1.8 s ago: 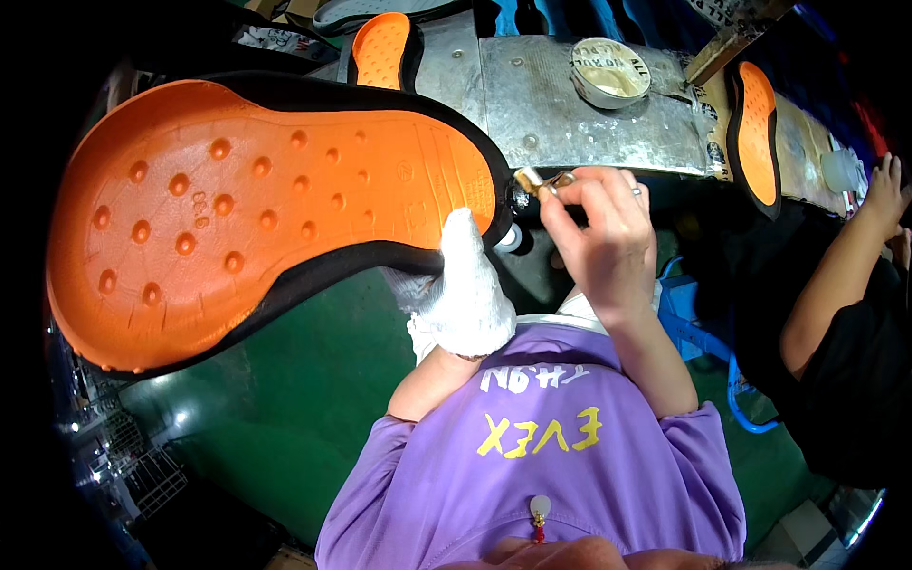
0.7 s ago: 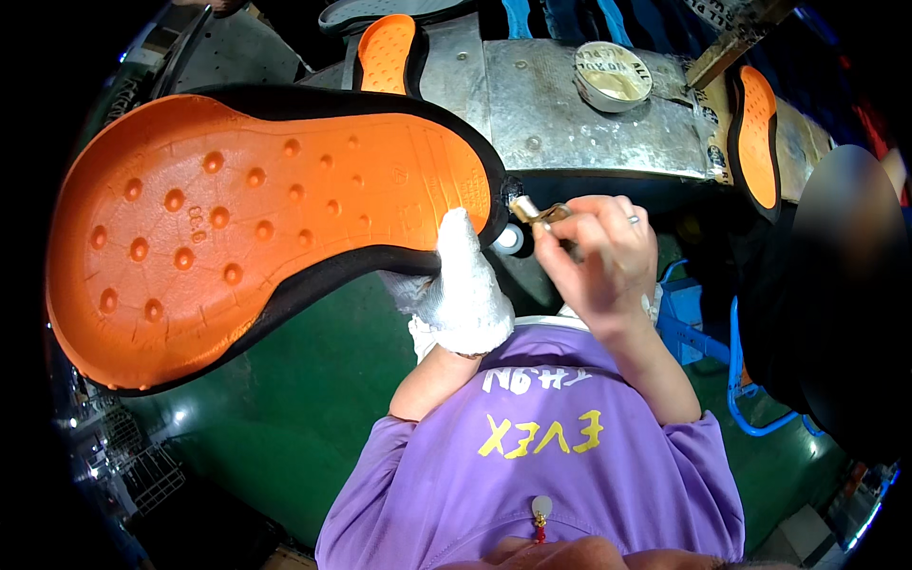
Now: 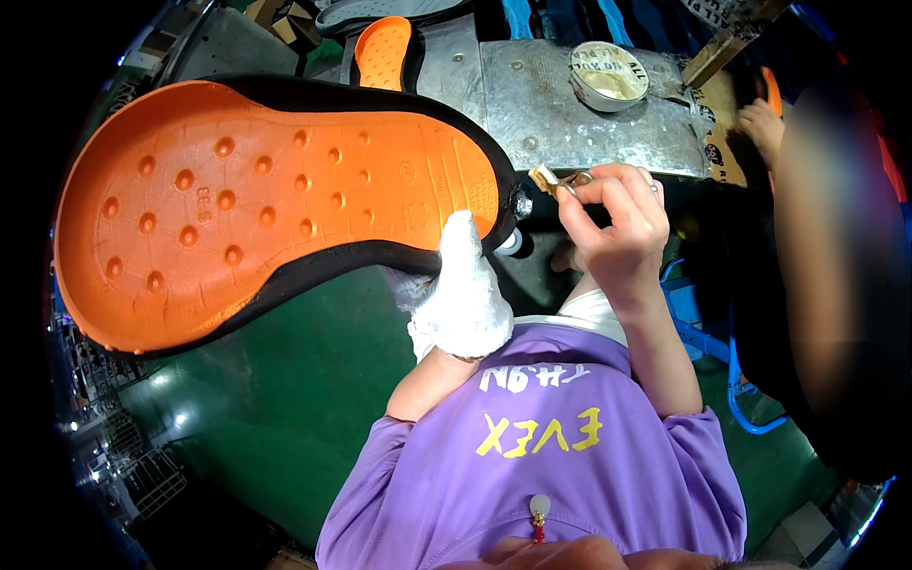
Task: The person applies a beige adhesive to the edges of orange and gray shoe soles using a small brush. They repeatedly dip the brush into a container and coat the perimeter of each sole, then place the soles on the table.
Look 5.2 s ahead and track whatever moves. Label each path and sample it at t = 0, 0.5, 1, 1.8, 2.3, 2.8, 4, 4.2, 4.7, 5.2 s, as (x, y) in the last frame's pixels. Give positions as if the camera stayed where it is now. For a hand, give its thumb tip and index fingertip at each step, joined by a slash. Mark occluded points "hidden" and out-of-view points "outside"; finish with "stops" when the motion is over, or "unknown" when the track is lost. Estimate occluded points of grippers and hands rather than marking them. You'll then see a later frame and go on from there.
small glue brush: (554, 181) (543, 217) (547, 222) (549, 219) (572, 249) (560, 267) (579, 259) (581, 262) hidden hidden
orange shoe sole with black rim: (285, 202) (299, 175) (297, 189) (311, 161) (360, 132) (289, 116) (758, 126) (765, 132) stops
left hand: (444, 221)/(489, 230) (444, 216)/(485, 218) (450, 225)/(490, 225) (460, 219)/(461, 218) (448, 189)/(439, 167) (291, 159)/(307, 116) (729, 137)/(713, 96) (754, 198)/(712, 97) (742, 160)/(731, 126) (721, 150)/(728, 130)
right hand: (564, 199)/(581, 202) (567, 238)/(576, 230) (567, 238)/(581, 234) (570, 236)/(582, 231) (599, 260)/(614, 253) (569, 266)/(577, 268) (588, 259)/(590, 264) stops

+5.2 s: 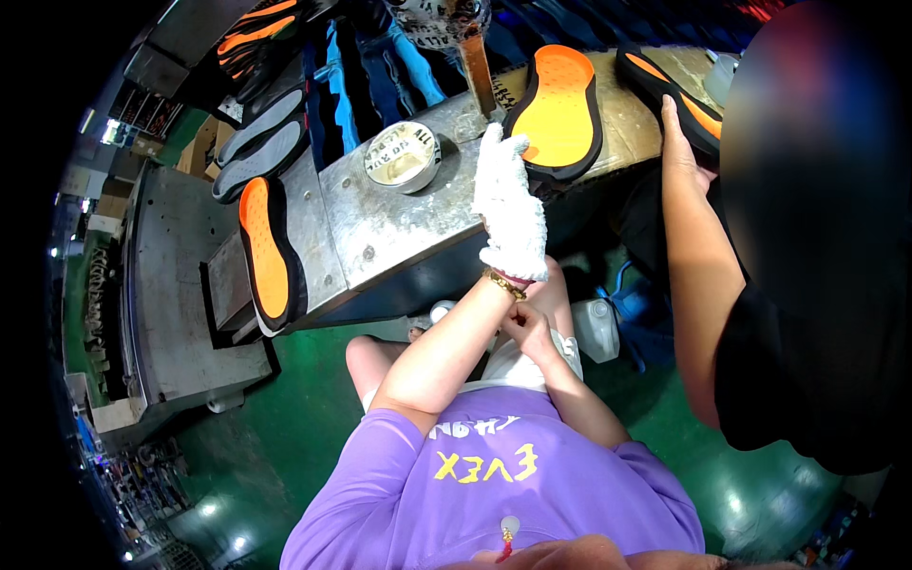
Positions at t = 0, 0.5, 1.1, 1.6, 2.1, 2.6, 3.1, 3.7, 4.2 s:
small glue brush: hidden hidden hidden hidden hidden (416, 150) (418, 169) (415, 155) (397, 174)
orange shoe sole with black rim: (557, 117) (562, 116) (590, 100) (600, 108) stops
orange shoe sole with black rim: (269, 254) (269, 254) (269, 254) (269, 254) (269, 254) (274, 260) (296, 287) (317, 268) (249, 287)
left hand: (516, 168)/(521, 139) (524, 159)/(529, 147) (578, 146)/(574, 123) (610, 191)/(603, 148) (474, 283)/(485, 251) (310, 329)/(305, 327) (308, 363)/(281, 348) (285, 303)/(311, 280) (297, 321)/(290, 302)
right hand: (498, 319)/(503, 319) (498, 319)/(503, 320) (498, 316)/(503, 318) (506, 317)/(509, 314) (518, 310)/(518, 308) (419, 151)/(436, 144) (417, 164)/(426, 158) (428, 165)/(423, 159) (413, 187)/(407, 179)

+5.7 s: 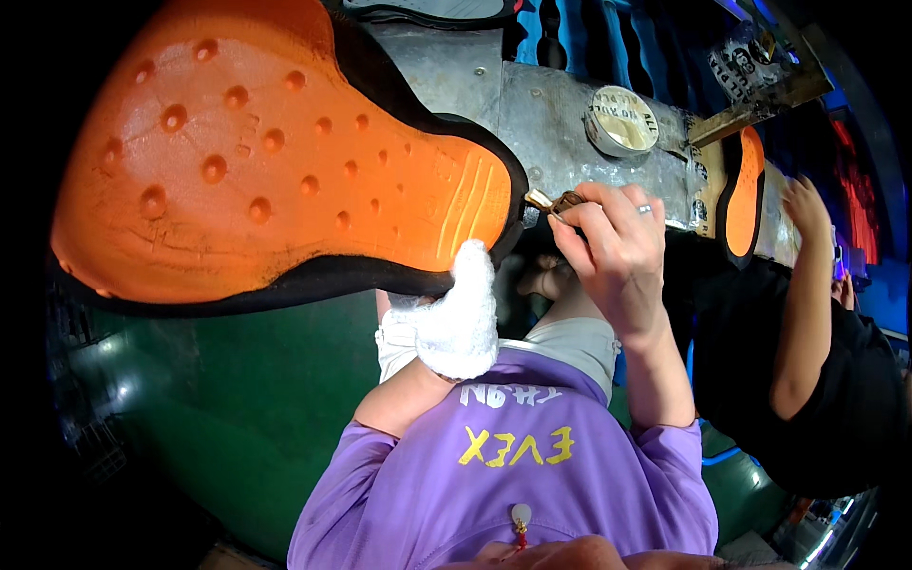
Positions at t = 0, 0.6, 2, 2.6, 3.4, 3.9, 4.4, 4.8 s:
small glue brush: (550, 204) (570, 229) (544, 230) (540, 234) (564, 206) (543, 235) (575, 243) (531, 290)
orange shoe sole with black rim: (285, 171) (289, 161) (289, 165) (288, 172) (296, 170) (293, 156) (335, 125) (271, 127)
left hand: (473, 238)/(483, 213) (475, 237)/(477, 226) (466, 253)/(464, 250) (477, 243)/(459, 230) (478, 247)/(462, 224) (455, 243)/(466, 235) (365, 173)/(360, 150) (238, 175)/(269, 118)
right hand: (561, 227)/(573, 222) (584, 249)/(599, 247) (540, 246)/(560, 244) (536, 252)/(556, 251) (564, 222)/(579, 228) (541, 250)/(559, 252) (585, 258)/(594, 262) (539, 292)/(548, 295)

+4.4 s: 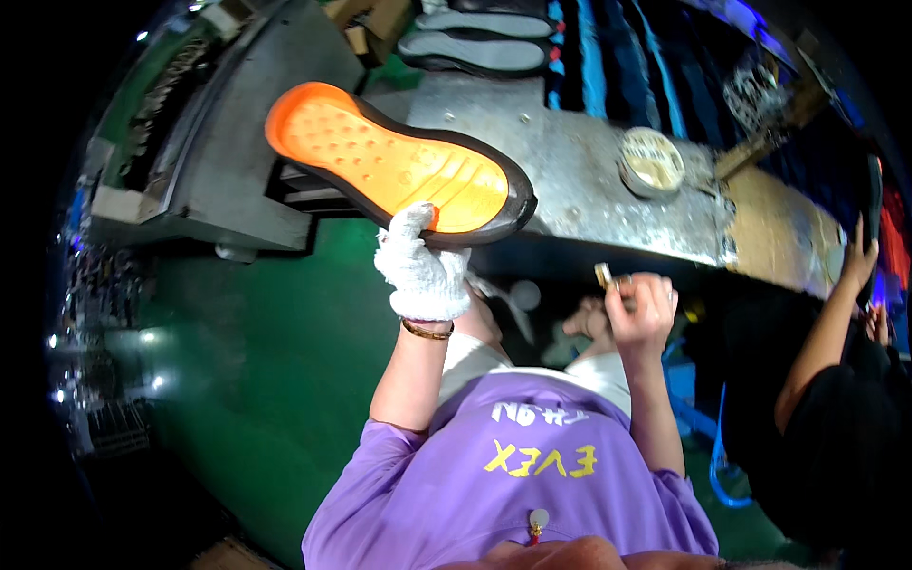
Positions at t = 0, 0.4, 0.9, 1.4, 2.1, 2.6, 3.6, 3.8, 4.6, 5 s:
small glue brush: (607, 278) (570, 325) (606, 302) (596, 289) (622, 325) (602, 329) (580, 335) (576, 333) (621, 297) (659, 169)
orange shoe sole with black rim: (399, 164) (343, 160) (332, 170) (373, 156) (489, 155) (777, 267) (779, 230) stops
gray shoe sole with red tab: (487, 24) (487, 24) (487, 24) (487, 24) (487, 24) (487, 24) (503, 24) (510, 49) (520, 181) (523, 209)
gray shoe sole with red tab: (476, 54) (476, 54) (476, 54) (476, 54) (476, 54) (476, 54) (469, 53) (452, 69) (446, 94) (446, 94)
left hand: (424, 206)/(420, 187) (314, 197)/(342, 152) (417, 246)/(391, 230) (497, 291)/(468, 254) (536, 277)/(517, 233) (762, 274)/(757, 278) (536, 62)/(526, 61) (511, 103)/(515, 93) (464, 276)/(466, 267) (456, 256)/(486, 248)
right hand: (616, 292)/(624, 296) (577, 327)/(586, 330) (615, 315)/(628, 318) (604, 309)/(619, 309) (636, 334)/(648, 330) (597, 331)/(599, 335) (584, 336)/(589, 343) (583, 336)/(590, 341) (631, 306)/(635, 311) (659, 172)/(672, 172)

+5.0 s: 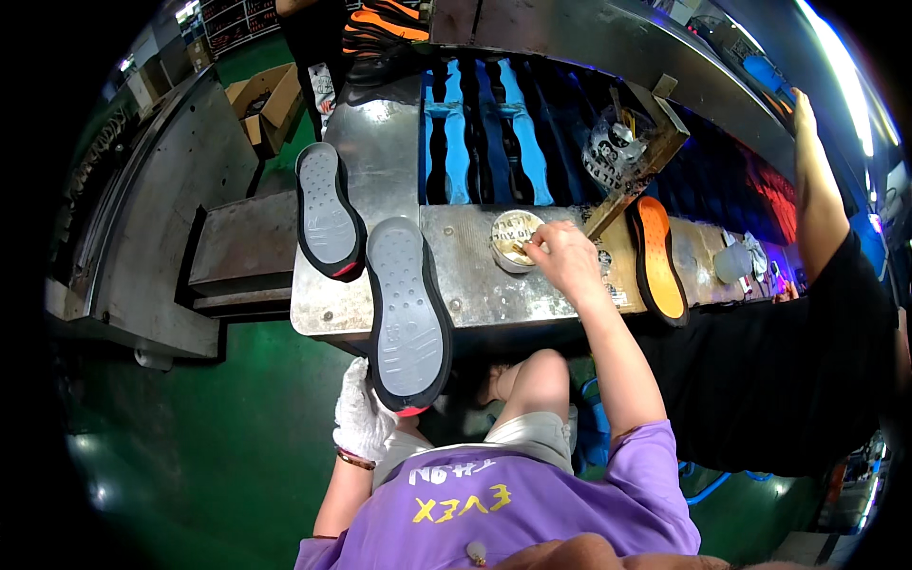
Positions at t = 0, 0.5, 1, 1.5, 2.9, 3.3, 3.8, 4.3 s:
small glue brush: (529, 244) (522, 242) (544, 256) (467, 366) (454, 367) (468, 379) (466, 352) (459, 353)
gray shoe sole with red tab: (408, 313) (407, 309) (412, 320) (254, 351) (273, 347) (277, 367) (274, 354) (285, 356)
left hand: (359, 361)/(384, 349) (372, 358)/(400, 347) (423, 373)/(437, 344) (406, 371)/(411, 368) (392, 377)/(407, 372) (398, 374)/(424, 375) (392, 383)/(406, 381) (398, 379)/(401, 369)
right hand: (529, 246)/(541, 243) (525, 244)/(534, 241) (551, 271)/(555, 265) (485, 391)/(491, 381) (472, 386)/(480, 379) (487, 398)/(494, 392) (468, 368)/(482, 370) (460, 365)/(475, 367)

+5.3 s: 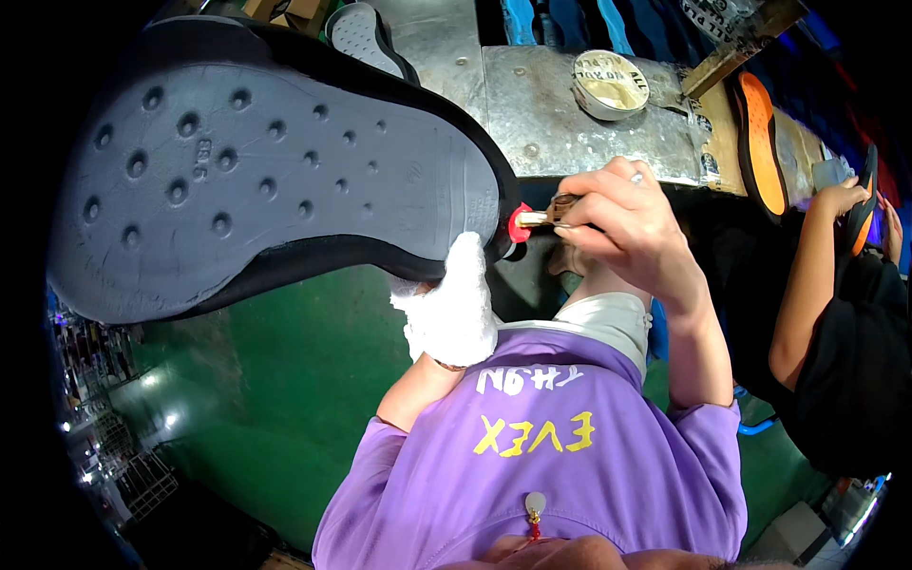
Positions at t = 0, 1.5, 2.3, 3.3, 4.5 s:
small glue brush: (543, 217) (558, 215) (560, 229) (552, 257) (580, 256)
gray shoe sole with red tab: (278, 174) (290, 169) (316, 151) (304, 152) (349, 107)
left hand: (457, 237)/(445, 217) (467, 237)/(446, 223) (475, 230)/(453, 219) (473, 233)/(448, 216) (506, 234)/(473, 209)
right hand: (569, 241)/(578, 231) (574, 234)/(591, 231) (589, 252)/(596, 244) (575, 279)/(583, 269) (595, 269)/(606, 264)

